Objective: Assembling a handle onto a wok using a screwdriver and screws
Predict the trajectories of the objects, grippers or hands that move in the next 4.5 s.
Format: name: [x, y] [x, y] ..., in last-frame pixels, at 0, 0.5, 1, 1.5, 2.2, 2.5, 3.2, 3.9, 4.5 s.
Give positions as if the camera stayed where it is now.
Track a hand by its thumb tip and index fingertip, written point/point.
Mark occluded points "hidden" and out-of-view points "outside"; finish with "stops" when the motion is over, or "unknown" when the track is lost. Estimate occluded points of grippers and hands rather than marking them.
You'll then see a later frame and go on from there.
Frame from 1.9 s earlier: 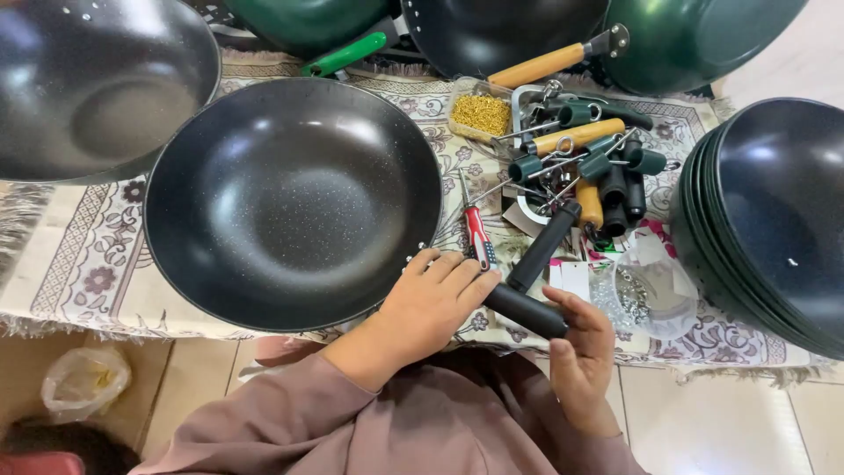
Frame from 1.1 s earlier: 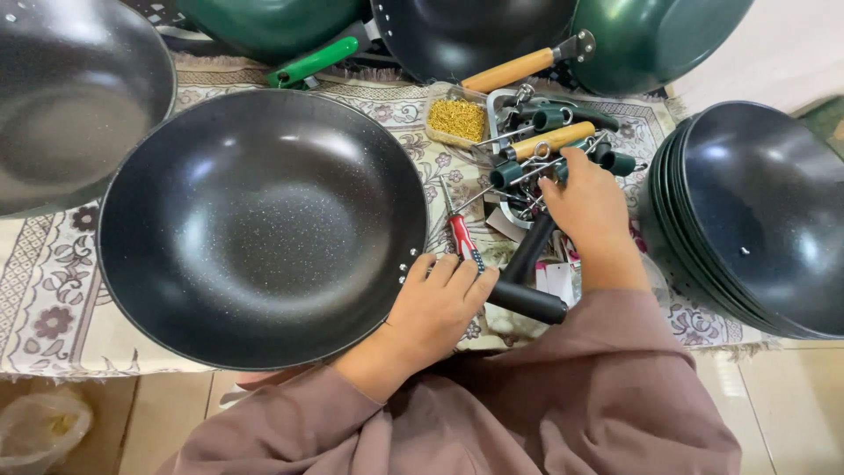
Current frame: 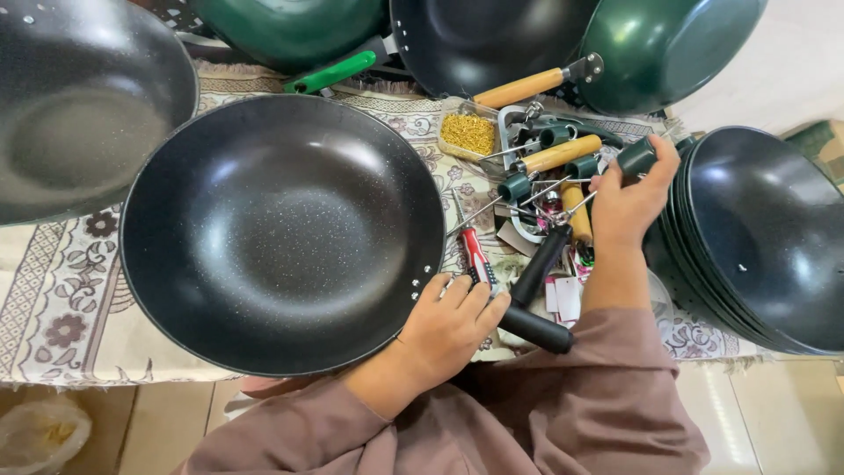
dark green end cap with eye bolt: [636, 160] [628, 320] [599, 363] [582, 354] [579, 359] [589, 361] [594, 367] [590, 367] [570, 363]
black speckled wok with black handle: [282, 235] [296, 229] [312, 231] [314, 233] [309, 231] [309, 232] [315, 236] [320, 234] [310, 232]
left hand: [495, 307]/[501, 295] [488, 306]/[509, 295] [493, 308]/[511, 296] [496, 312]/[512, 296] [496, 319]/[513, 299] [576, 353]/[586, 341] [584, 345]/[580, 346] [578, 354]/[582, 343] [571, 362]/[575, 340]
right hand: [614, 163]/[650, 134] [617, 338]/[641, 299] [620, 385]/[613, 342] [598, 359]/[588, 335] [568, 368]/[578, 339] [571, 371]/[589, 331] [722, 439]/[716, 386] [613, 420]/[654, 371] [603, 377]/[600, 362]

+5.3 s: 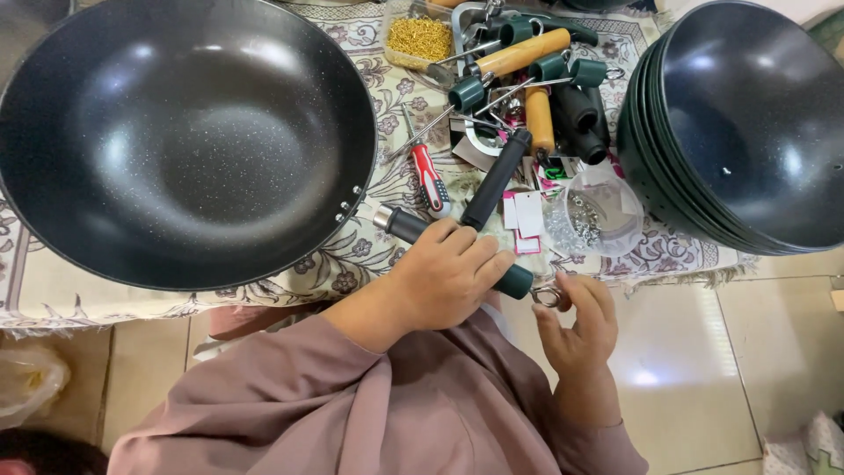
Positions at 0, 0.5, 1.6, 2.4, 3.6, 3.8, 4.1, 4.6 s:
left hand: [504, 282]/[511, 255] [497, 285]/[508, 255] [499, 292]/[505, 257] [499, 298]/[505, 261] [493, 300]/[497, 264] stops
right hand: [538, 302]/[558, 274] [541, 288]/[532, 300] [526, 299]/[534, 292] [517, 313]/[536, 298] [505, 306]/[527, 288] [524, 297]/[526, 293] [540, 303]/[519, 310] [509, 304]/[530, 290]

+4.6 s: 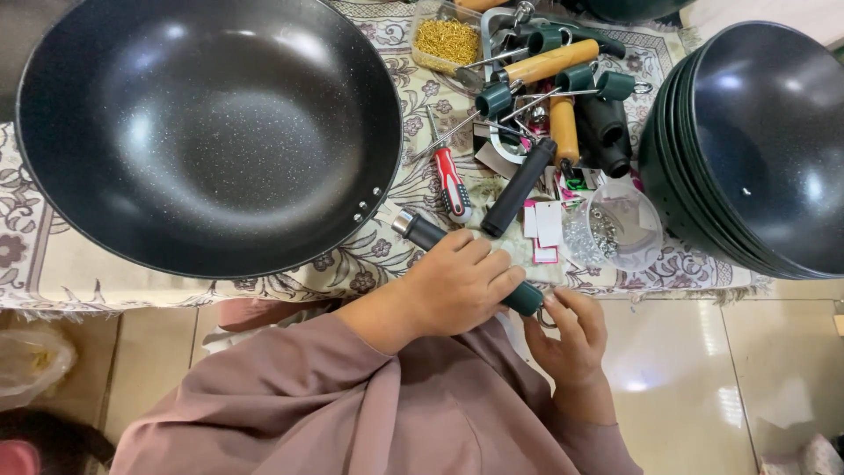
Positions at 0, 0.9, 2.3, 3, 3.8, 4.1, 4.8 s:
left hand: [510, 305]/[520, 270] [507, 305]/[521, 271] [518, 297]/[511, 275] [514, 288]/[512, 275] [516, 298]/[512, 275] [515, 295]/[509, 276] [507, 305]/[515, 273]
right hand: [524, 309]/[546, 297] [540, 317]/[546, 298] [532, 320]/[541, 305] [526, 325]/[543, 303] [541, 330]/[548, 315] [536, 325]/[541, 309] [526, 330]/[540, 308]

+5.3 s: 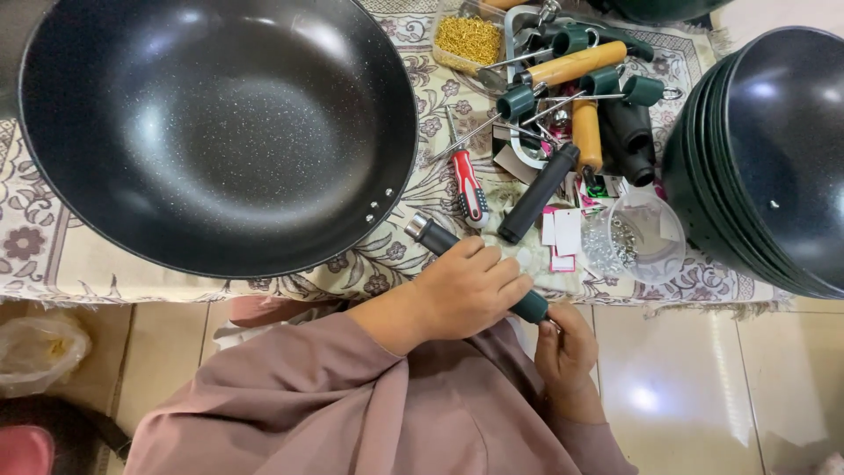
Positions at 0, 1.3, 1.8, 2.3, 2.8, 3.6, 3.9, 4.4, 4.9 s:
right hand: [544, 325]/[543, 308] [542, 330]/[551, 313] [538, 338]/[564, 306] [546, 319]/[541, 313] [528, 324]/[554, 307] [541, 329]/[558, 306] [538, 320]/[541, 308] [557, 331]/[568, 311] [540, 329]/[545, 313]

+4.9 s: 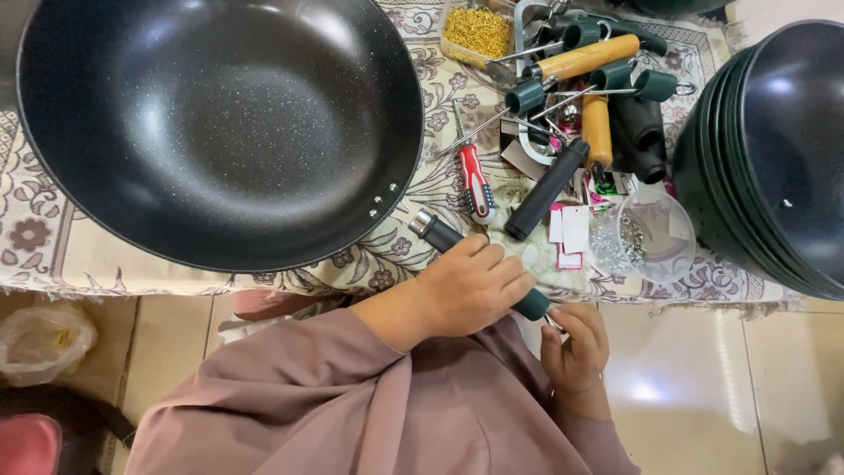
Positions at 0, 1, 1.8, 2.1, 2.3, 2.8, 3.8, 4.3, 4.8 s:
right hand: [545, 326]/[550, 311] [530, 321]/[561, 322] [535, 338]/[568, 320] [532, 318]/[542, 317] [529, 319]/[549, 315] [559, 310]/[535, 312] [522, 320]/[548, 306] [550, 315]/[537, 314] [528, 324]/[543, 312]

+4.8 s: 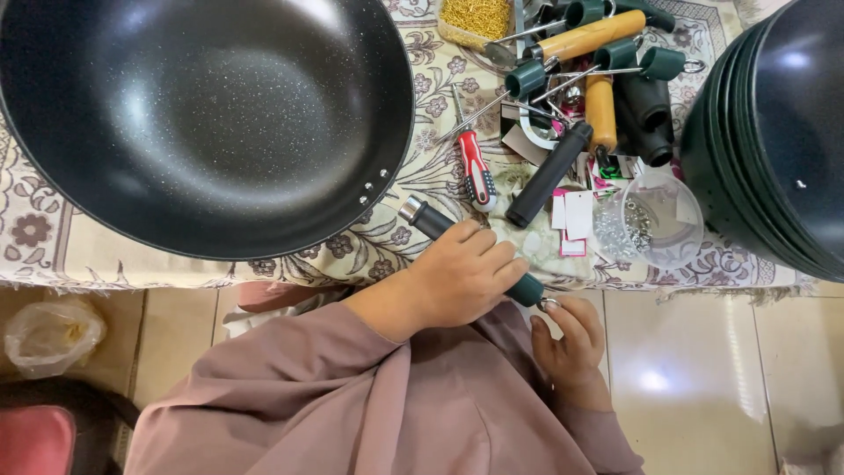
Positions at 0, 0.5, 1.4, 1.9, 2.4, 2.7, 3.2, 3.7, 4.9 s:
right hand: [531, 313]/[546, 301] [530, 306]/[546, 295] [549, 310]/[536, 305] [528, 312]/[552, 294] [535, 306]/[548, 290] [540, 303]/[540, 292] [538, 298]/[543, 291] [526, 299]/[539, 280] [537, 297]/[525, 289]

